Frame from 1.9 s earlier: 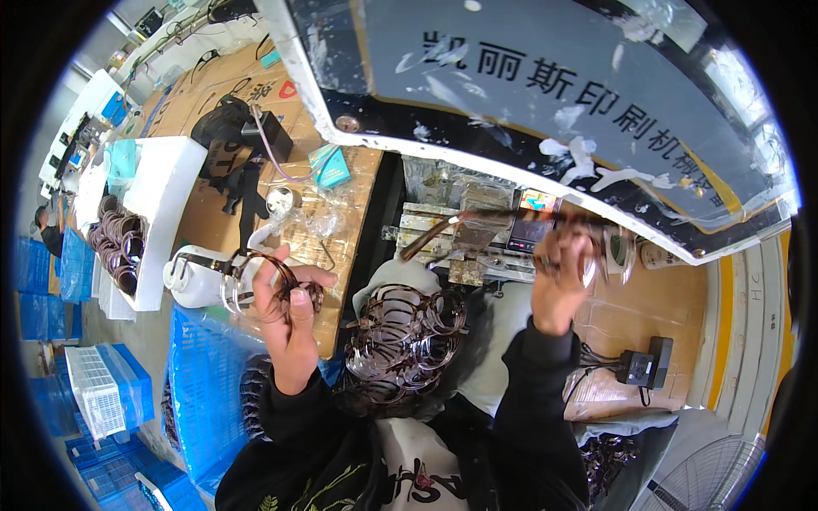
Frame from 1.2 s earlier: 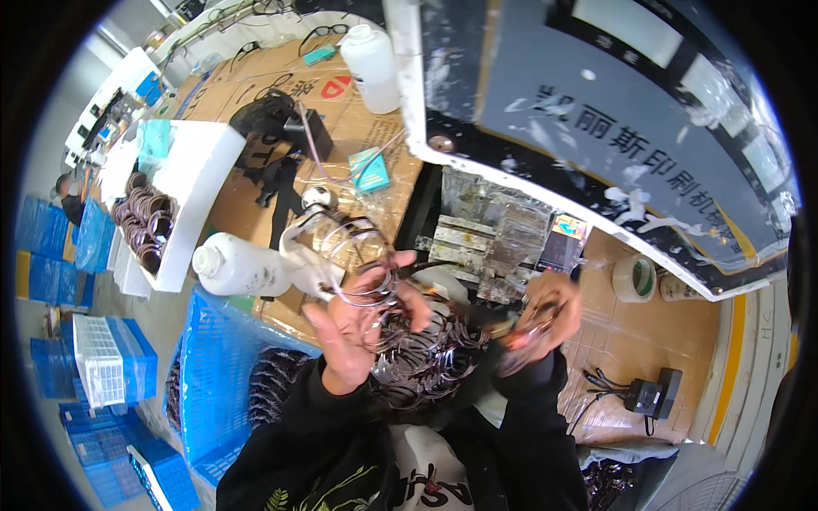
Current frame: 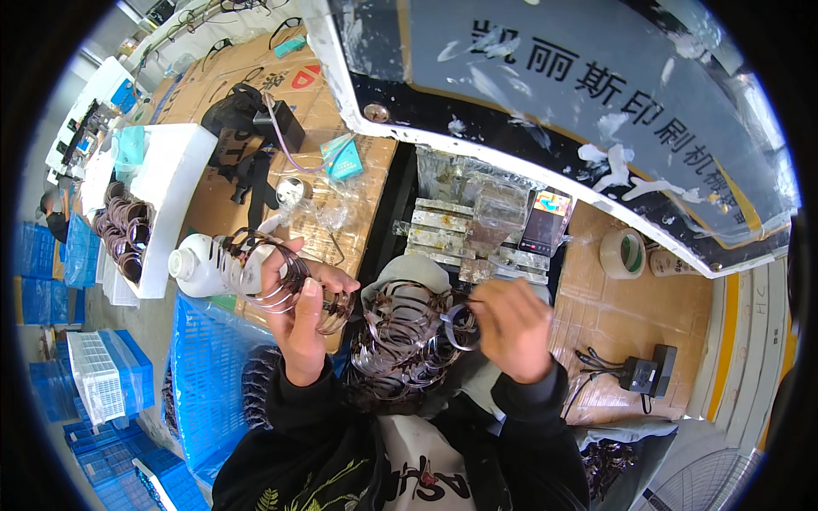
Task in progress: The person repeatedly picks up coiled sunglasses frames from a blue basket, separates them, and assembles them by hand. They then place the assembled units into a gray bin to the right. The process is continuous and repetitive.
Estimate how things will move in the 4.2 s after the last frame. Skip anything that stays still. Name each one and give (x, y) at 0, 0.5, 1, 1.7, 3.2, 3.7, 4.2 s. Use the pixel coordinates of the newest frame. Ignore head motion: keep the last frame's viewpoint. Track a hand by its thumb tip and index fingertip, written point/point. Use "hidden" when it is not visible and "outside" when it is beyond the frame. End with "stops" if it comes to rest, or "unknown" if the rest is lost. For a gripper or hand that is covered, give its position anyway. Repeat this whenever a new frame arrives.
stack of brown sunglasses frames: (281, 278) (288, 277) (332, 262) (294, 272) (310, 277) (282, 290) (306, 273)
brown sunglasses frame: (445, 322) (539, 222) (529, 285) hidden hidden hidden hidden
brown sunglasses frame: hidden hidden hidden hidden (435, 309) (539, 218) (543, 220)
left hand: (312, 284)/(298, 237) (329, 287)/(307, 244) (269, 293)/(362, 238) (353, 286)/(320, 236) (377, 309)/(340, 235) (305, 293)/(297, 246) (274, 301)/(331, 235)
right hand: (485, 305)/(483, 296) (550, 208)/(547, 208) (536, 258)/(535, 256) (480, 293)/(482, 286) (464, 298)/(464, 283) (560, 201)/(553, 202) (560, 209)/(553, 209)

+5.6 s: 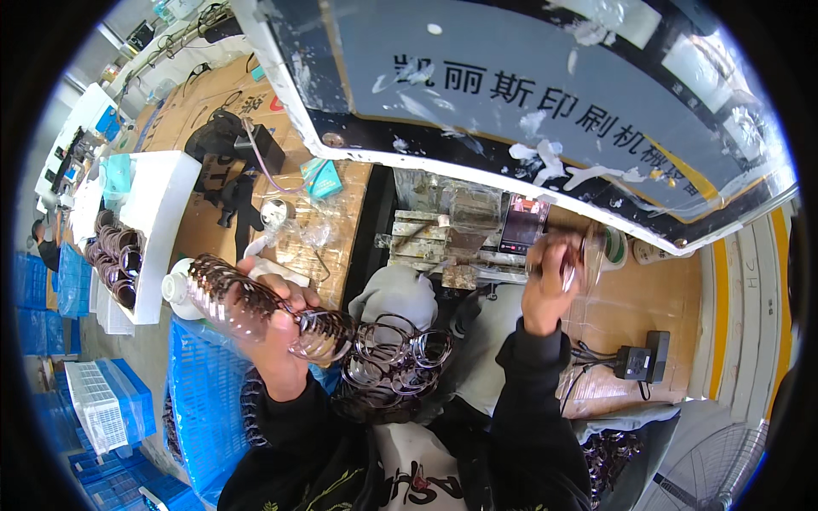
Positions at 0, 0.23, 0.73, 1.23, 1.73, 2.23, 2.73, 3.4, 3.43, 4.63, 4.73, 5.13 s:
stack of brown sunglasses frames: (262, 309) (276, 317) (296, 306) (321, 283) (318, 300) (204, 415) (292, 432) hidden hidden hidden hidden hidden
brown sunglasses frame: (565, 259) (519, 219) (520, 219) (420, 346) (368, 320) hidden hidden hidden hidden hidden hidden hidden
brown sunglasses frame: hidden hidden hidden hidden hidden hidden hidden (405, 363) (407, 365) (365, 335) (315, 310) (247, 304)
brown sunglasses frame: hidden hidden hidden hidden hidden hidden hidden hidden hidden hidden (420, 341) (532, 277)
left hand: (285, 316)/(252, 256) (317, 335)/(277, 270) (251, 311)/(304, 253) (279, 294)/(364, 259) (383, 367)/(342, 266) (233, 411)/(210, 399) (298, 421)/(298, 429) (295, 421)/(303, 422) (294, 422)/(302, 425) (437, 347)/(423, 277) (374, 334)/(381, 278) (261, 310)/(269, 265)
right hand: (550, 250)/(546, 249) (529, 201)/(527, 202) (531, 207)/(538, 197) (474, 332)/(467, 326) (422, 349)/(392, 332) (470, 318)/(479, 295) (474, 313)/(481, 297) (450, 358)/(443, 351) (452, 361)/(443, 355) (438, 324)/(441, 319) (435, 334)/(439, 319) (555, 272)/(548, 266)

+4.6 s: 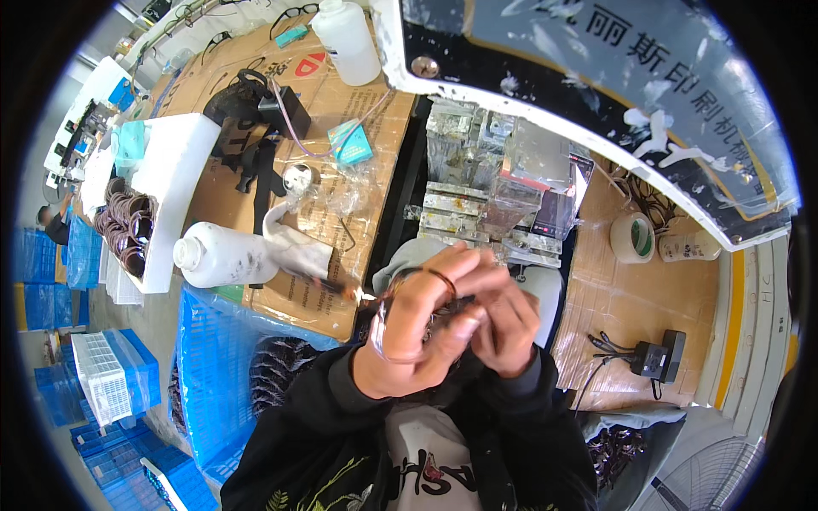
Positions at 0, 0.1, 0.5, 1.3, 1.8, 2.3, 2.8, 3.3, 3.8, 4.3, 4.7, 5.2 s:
stack of brown sunglasses frames: hidden hidden hidden hidden (388, 276) (293, 272) (327, 258) (379, 257) (302, 258) (296, 258) (333, 255) (353, 261)
brown sunglasses frame: (403, 310) (349, 281) (270, 272) (369, 240) hidden hidden hidden hidden hidden hidden hidden hidden
brown sunglasses frame: hidden (449, 319) (570, 261) (458, 278) (414, 287) hidden hidden hidden hidden hidden hidden hidden
brown sunglasses frame: hidden hidden hidden hidden hidden (624, 246) (561, 204) (409, 277) hidden hidden hidden hidden
brown sunglasses frame: hidden hidden hidden hidden hidden hidden hidden hidden (428, 336) (577, 211) (561, 199) (380, 277)
left hand: (480, 328)/(471, 250) (416, 310)/(424, 248) (285, 279)/(295, 230) (305, 305)/(420, 231) (466, 321)/(459, 263) (318, 289)/(333, 243) (290, 288)/(371, 246) (470, 320)/(436, 230) (344, 258)/(336, 220) (326, 258)/(313, 222) (309, 263)/(361, 215) (440, 290)/(413, 231)
right hand: (470, 303)/(474, 298) (465, 313)/(470, 298) (594, 258)/(587, 251) (522, 283)/(524, 271) (471, 303)/(472, 291) (604, 243)/(603, 236) (571, 187)/(572, 179) (480, 291)/(471, 273) (467, 330)/(470, 324) (587, 193)/(589, 185) (575, 191)/(576, 177) (475, 291)/(478, 278)

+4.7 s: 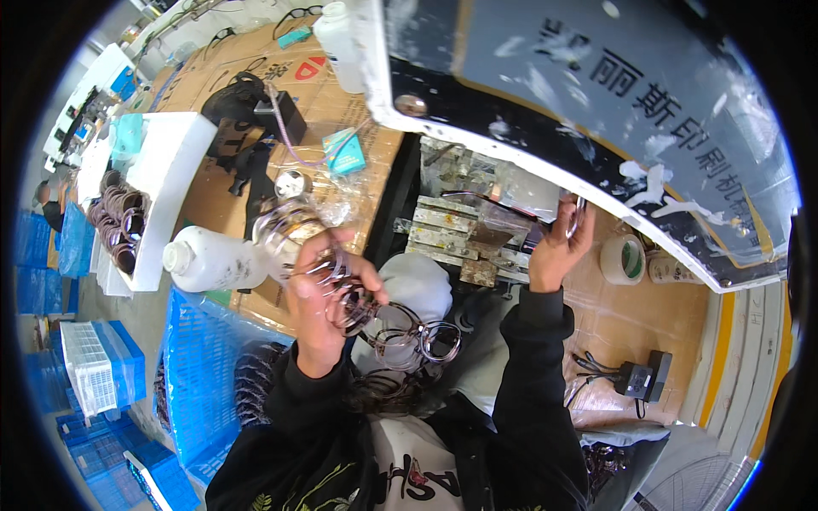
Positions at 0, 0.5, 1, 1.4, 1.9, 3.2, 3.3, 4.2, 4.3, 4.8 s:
stack of brown sunglasses frames: (320, 268) (339, 276) (271, 262) (273, 264) (332, 336) (304, 312) (289, 322) (361, 278) (322, 277) (279, 274)
brown sunglasses frame: (552, 220) (365, 294) hidden hidden hidden hidden hidden hidden hidden hidden
brown sunglasses frame: (419, 345) (428, 340) (437, 335) (417, 349) (436, 319) (554, 225) (555, 227) (389, 303) hidden hidden
brown sunglasses frame: hidden hidden hidden hidden hidden (427, 312) (427, 312) (477, 313) (484, 314) (526, 314)
left hand: (295, 276)/(350, 229) (424, 309)/(400, 250) (320, 266)/(293, 223) (316, 262)/(288, 230) (407, 345)/(387, 318) (377, 331)/(359, 303) (375, 355)/(345, 306) (450, 331)/(415, 239) (414, 312)/(370, 237) (334, 284)/(295, 230)
right hand: (567, 212)/(569, 198) (460, 308)/(463, 296) (481, 313)/(487, 307) (457, 339)/(458, 330) (462, 291)/(465, 292) (560, 211)/(565, 201) (554, 210)/(567, 200) (459, 304)/(457, 289) (470, 293)/(478, 275) (566, 296)/(560, 291)

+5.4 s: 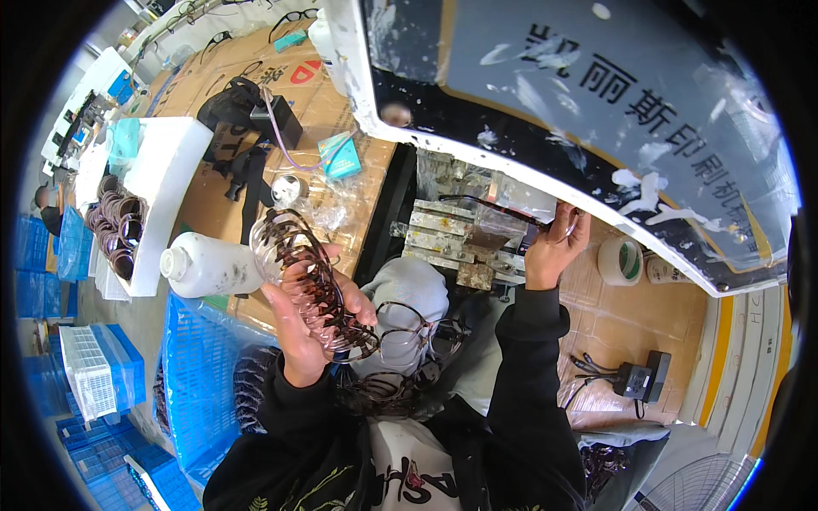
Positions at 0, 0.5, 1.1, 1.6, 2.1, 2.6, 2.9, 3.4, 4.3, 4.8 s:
stack of brown sunglasses frames: (311, 284) (344, 268) (295, 267) (319, 240) (340, 262) (364, 269) (375, 274) (367, 275) (318, 298) (310, 316)
brown sunglasses frame: (547, 225) (419, 334) hidden hidden hidden hidden hidden hidden hidden hidden
brown sunglasses frame: (422, 335) (419, 337) (417, 338) (581, 264) (547, 229) (560, 279) (467, 360) (412, 316) hidden hidden
brown sunglasses frame: hidden hidden hidden hidden hidden hidden hidden hidden (437, 356) (540, 230)
left hand: (257, 289)/(334, 250) (274, 264)/(388, 250) (335, 301)/(329, 235) (368, 259)/(356, 227) (380, 281)/(369, 246) (324, 244)/(387, 234) (316, 242)/(406, 235) (358, 337)/(398, 241) (284, 314)/(315, 249) (296, 344)/(319, 278)
right hand: (559, 207)/(564, 200) (477, 310)/(487, 298) (455, 313)/(454, 295) (586, 248)/(588, 238) (561, 209)/(557, 207) (565, 273)/(577, 258) (514, 336)/(522, 323) (457, 343)/(441, 324) (466, 346)/(462, 333) (549, 212)/(545, 216)

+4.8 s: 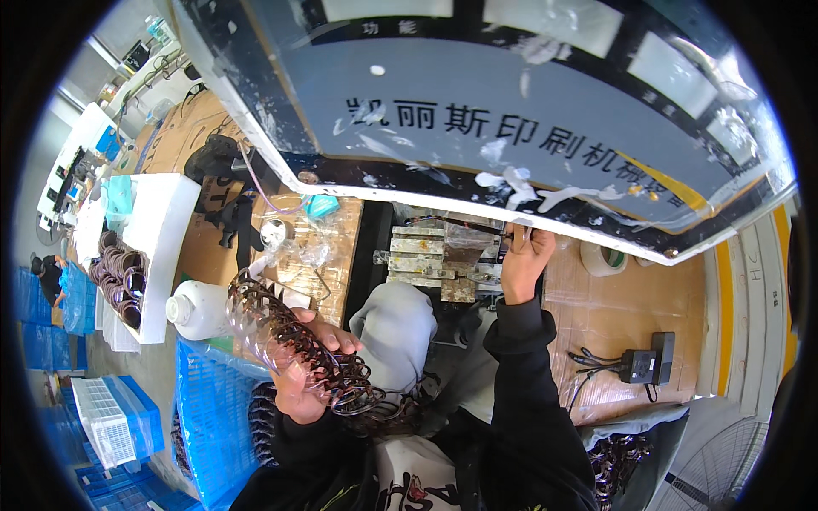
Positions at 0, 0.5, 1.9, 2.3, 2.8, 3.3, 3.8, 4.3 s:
stack of brown sunglasses frames: (300, 345) (337, 329) (348, 324) (347, 347) (232, 445) (306, 470) hidden hidden
brown sunglasses frame: (514, 236) (532, 248) hidden hidden hidden hidden hidden hidden
brown sunglasses frame: hidden hidden hidden hidden hidden hidden (413, 394) (490, 366)
left hand: (291, 370)/(306, 310) (305, 322)/(357, 286) (334, 362)/(354, 281) (365, 402)/(349, 308) (253, 465)/(224, 412) (304, 453)/(310, 456) (298, 448)/(291, 448) (385, 433)/(391, 400)
right hand: (520, 217)/(516, 222) (526, 256)/(525, 250) (432, 375)/(426, 342) (395, 393)/(407, 340) (390, 432)/(403, 353) (432, 359)/(438, 328) (438, 384)/(439, 369) (524, 347)/(518, 343)

